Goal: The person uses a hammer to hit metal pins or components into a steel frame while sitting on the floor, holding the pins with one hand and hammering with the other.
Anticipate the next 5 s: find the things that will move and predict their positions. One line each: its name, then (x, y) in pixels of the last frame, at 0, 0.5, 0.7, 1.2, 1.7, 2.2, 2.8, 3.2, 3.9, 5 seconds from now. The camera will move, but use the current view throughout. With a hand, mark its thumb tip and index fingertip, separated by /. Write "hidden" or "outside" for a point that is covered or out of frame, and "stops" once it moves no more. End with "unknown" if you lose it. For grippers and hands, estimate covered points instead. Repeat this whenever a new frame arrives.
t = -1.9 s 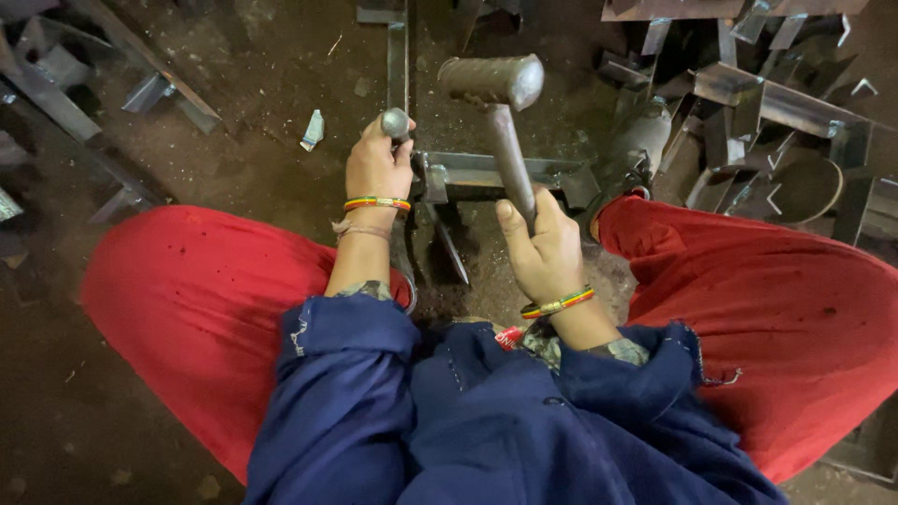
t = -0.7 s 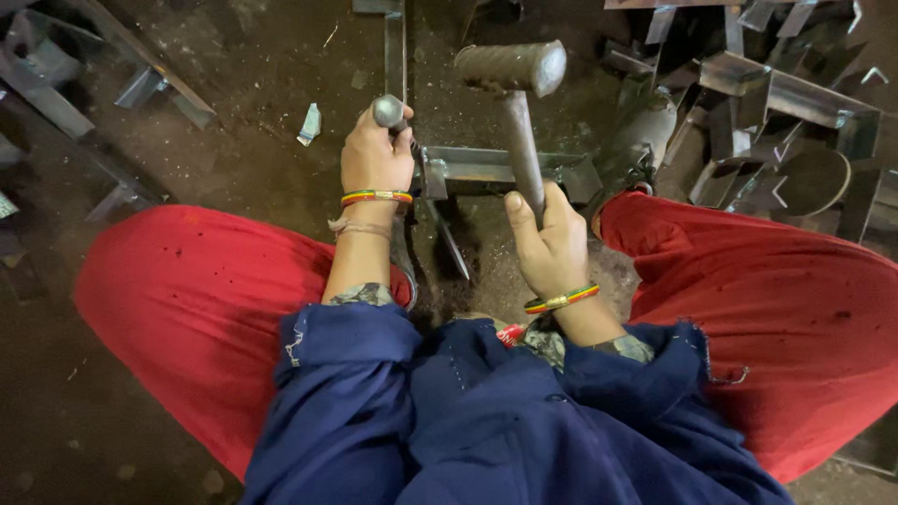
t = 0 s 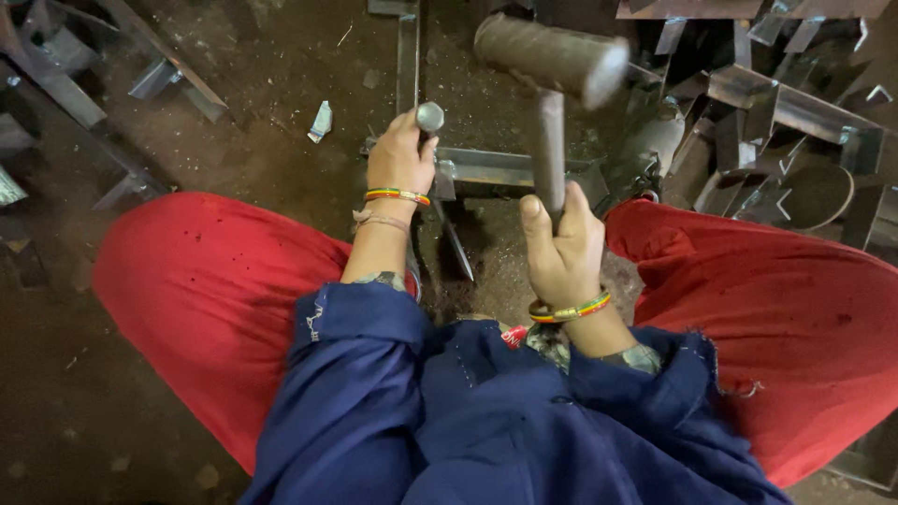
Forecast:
metal hammer with ribbed head: (547, 136) (542, 123) (542, 137) (558, 161) (526, 153) (470, 148) (530, 127) (529, 142) (465, 197) (526, 150)
steel chisel with round head: (424, 132) (411, 129) (406, 139) (420, 135) (416, 131) (416, 132) (402, 152) (412, 171) (409, 174) (401, 188)
left hand: (434, 140)/(424, 110) (422, 141)/(417, 121) (424, 143)/(416, 129) (435, 139)/(418, 123) (432, 139)/(416, 123) (427, 142)/(412, 134) (419, 162)/(413, 150) (425, 171)/(417, 160) (427, 177)/(414, 166) (418, 186)/(413, 171)
right hand: (525, 200)/(543, 210) (521, 192)/(541, 197) (525, 198)/(543, 205) (515, 214)/(530, 207) (501, 204)/(524, 206) (483, 210)/(505, 206) (516, 195)/(532, 212) (518, 210)/(533, 213) (485, 235)/(510, 231) (520, 209)/(538, 217)

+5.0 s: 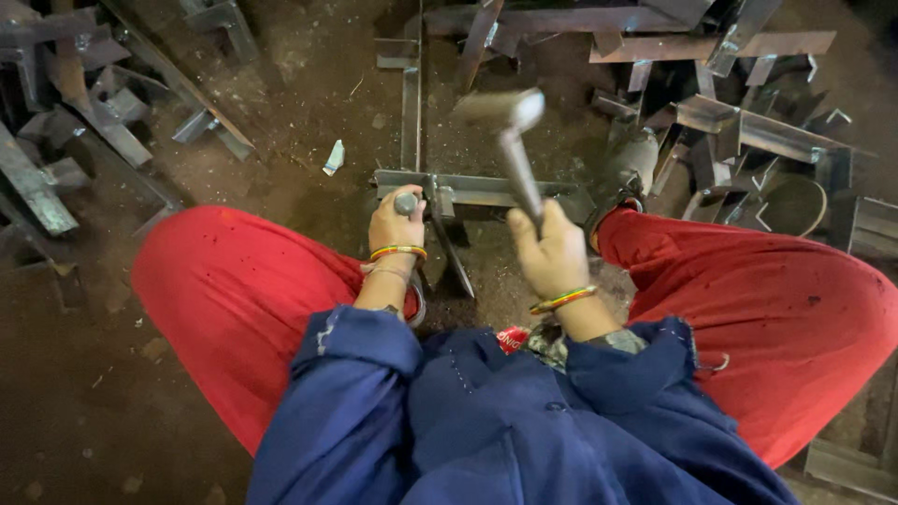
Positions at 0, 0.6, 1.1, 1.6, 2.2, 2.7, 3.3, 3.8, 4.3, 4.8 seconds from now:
metal hammer with ribbed head: (518, 164) (451, 228) (466, 215) (508, 225) (461, 242) (450, 235) (452, 233) (422, 279) (434, 282) (429, 260)
steel chisel with round head: (408, 205) (408, 209) (407, 213) (412, 211) hidden hidden hidden (399, 205) (407, 210) (398, 189)
left hand: (423, 203)/(419, 190) (421, 207)/(412, 191) (419, 208)/(414, 194) (421, 206)/(420, 194) (415, 209)/(407, 201) (420, 203)/(416, 192) (412, 194)/(405, 194) (416, 205)/(412, 194) (420, 204)/(413, 194) (413, 185)/(405, 178)
right hand: (514, 215)/(531, 223) (479, 261)/(503, 252) (485, 251)/(507, 245) (505, 254)/(518, 239) (479, 273)/(496, 257) (478, 269)/(497, 260) (471, 265)/(496, 257) (459, 302)/(469, 279) (466, 303)/(477, 281) (454, 286)/(473, 268)

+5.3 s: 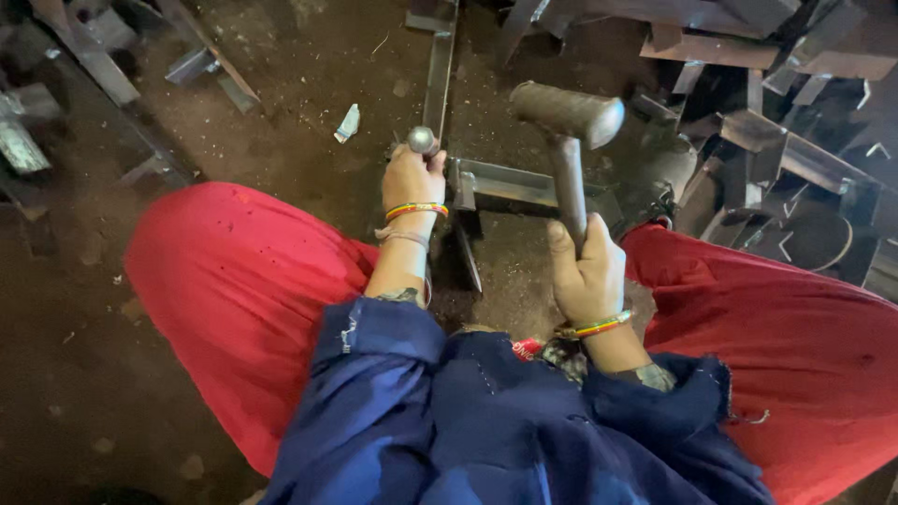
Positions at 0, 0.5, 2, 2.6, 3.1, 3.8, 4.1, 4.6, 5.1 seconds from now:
metal hammer with ribbed head: (567, 175) (556, 165) (513, 171) (605, 147) (593, 154) (594, 157) (605, 153) (604, 151) (593, 158)
steel chisel with round head: (424, 150) (437, 147) (469, 143) (423, 150) (433, 204) (425, 227) (417, 209) (406, 205) (401, 196)
left hand: (440, 154)/(431, 146) (451, 150)/(432, 144) (480, 154)/(463, 144) (441, 159)/(431, 153) (445, 206)/(445, 193) (439, 231)/(432, 219) (431, 211)/(426, 201) (425, 201)/(414, 194) (422, 183)/(411, 184)
right hand: (552, 226)/(574, 241) (538, 222)/(554, 239) (520, 222)/(545, 227) (581, 206)/(578, 226) (569, 209)/(565, 229) stops

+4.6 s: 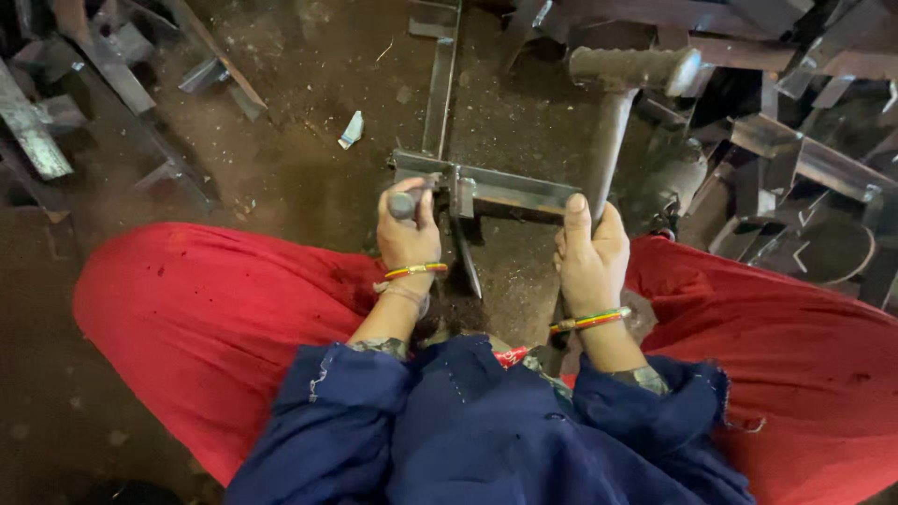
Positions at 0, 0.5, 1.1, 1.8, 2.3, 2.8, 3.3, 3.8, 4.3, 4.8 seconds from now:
metal hammer with ribbed head: (608, 143) (597, 151) (596, 151) (589, 152) (548, 173) (545, 193) (556, 164) (555, 198) (554, 163) (549, 213)
steel chisel with round head: (410, 199) (405, 192) (422, 193) (414, 172) (415, 169) (431, 165) (414, 162) (436, 164) (427, 166) (439, 168)
left hand: (428, 196)/(417, 189) (426, 179)/(415, 180) (444, 178)/(424, 183) (435, 162)/(422, 166) (434, 155)/(429, 159) (448, 156)/(436, 160) (433, 157)/(431, 159) (451, 159)/(443, 160) (443, 166)/(441, 162) (455, 169)/(447, 162)
right hand: (578, 201)/(575, 223) (575, 203)/(573, 226) (573, 204)/(569, 225) (568, 206)/(568, 231) (535, 223)/(553, 233) (518, 234)/(537, 230) (547, 220)/(568, 232) (530, 238)/(546, 236) (545, 219)/(562, 232) (526, 245)/(545, 241)

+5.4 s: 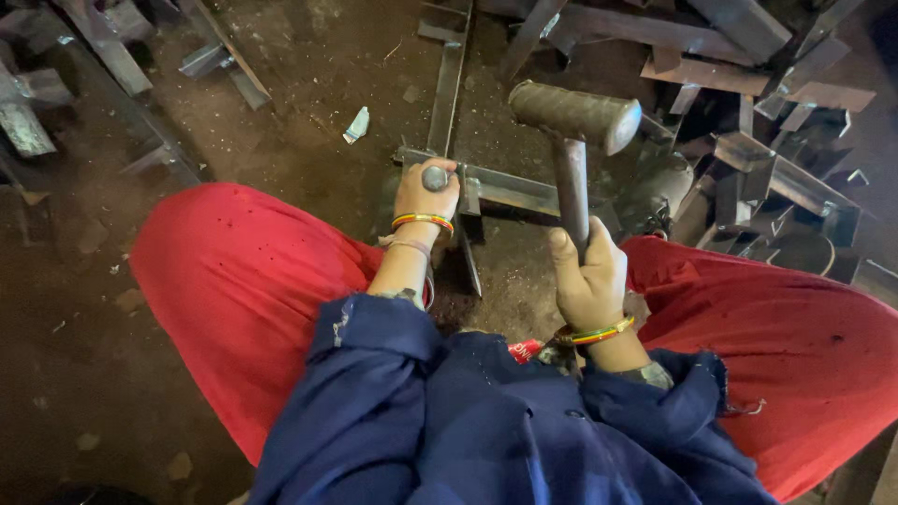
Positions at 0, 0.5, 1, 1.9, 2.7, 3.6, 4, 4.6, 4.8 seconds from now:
metal hammer with ribbed head: (571, 180) (490, 204) (576, 165) (587, 161) (587, 162) (602, 161) (609, 163) stops
steel chisel with round head: (438, 180) (446, 182) (439, 172) (404, 179) (422, 199) (438, 216) (398, 215) (458, 230) (437, 222)
left hand: (455, 176)/(451, 167) (464, 176)/(450, 165) (455, 175)/(456, 166) (423, 176)/(417, 167) (434, 195)/(429, 185) (447, 212)/(443, 199) (412, 211)/(407, 198) (456, 240)/(469, 231) (439, 226)/(448, 221)
right hand: (556, 232)/(567, 240) (507, 242)/(530, 244) (560, 222)/(565, 238) (569, 212)/(568, 230) (567, 209)/(561, 229) (580, 207)/(573, 228) stops

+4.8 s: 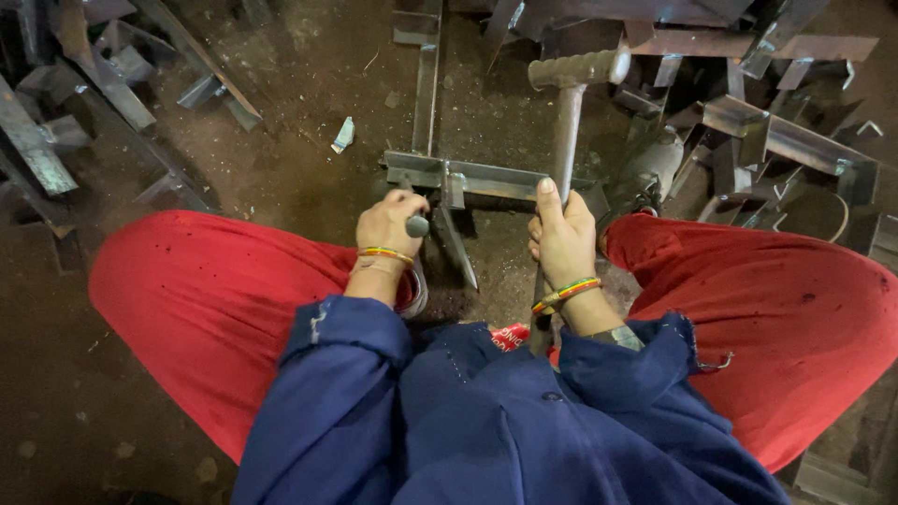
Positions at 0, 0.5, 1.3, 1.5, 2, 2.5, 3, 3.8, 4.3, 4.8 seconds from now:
metal hammer with ribbed head: (565, 140) (562, 141) (562, 143) (567, 147) (565, 149) (556, 146) (570, 145) (516, 151) (522, 146) (531, 144)
steel chisel with round head: (414, 213) (441, 215) (435, 208) (414, 208) (450, 205) (442, 185) (447, 148) (401, 145) (392, 144) (379, 144)
left hand: (416, 218)/(425, 211) (441, 230)/(452, 223) (435, 227)/(442, 214) (418, 211)/(422, 205) (452, 228)/(460, 210) (440, 191)/(454, 175) (447, 161)/(448, 141) (417, 139)/(410, 136) (411, 139)/(403, 137) (396, 136)/(387, 135)
right hand: (547, 182)/(544, 204) (544, 182)/(542, 205) (543, 183)/(542, 205) (546, 185)/(541, 204) (548, 186)/(545, 208) (540, 188)/(535, 206) (546, 202)/(549, 214) (516, 201)/(527, 210) (520, 196)/(530, 204) (525, 195)/(533, 210)

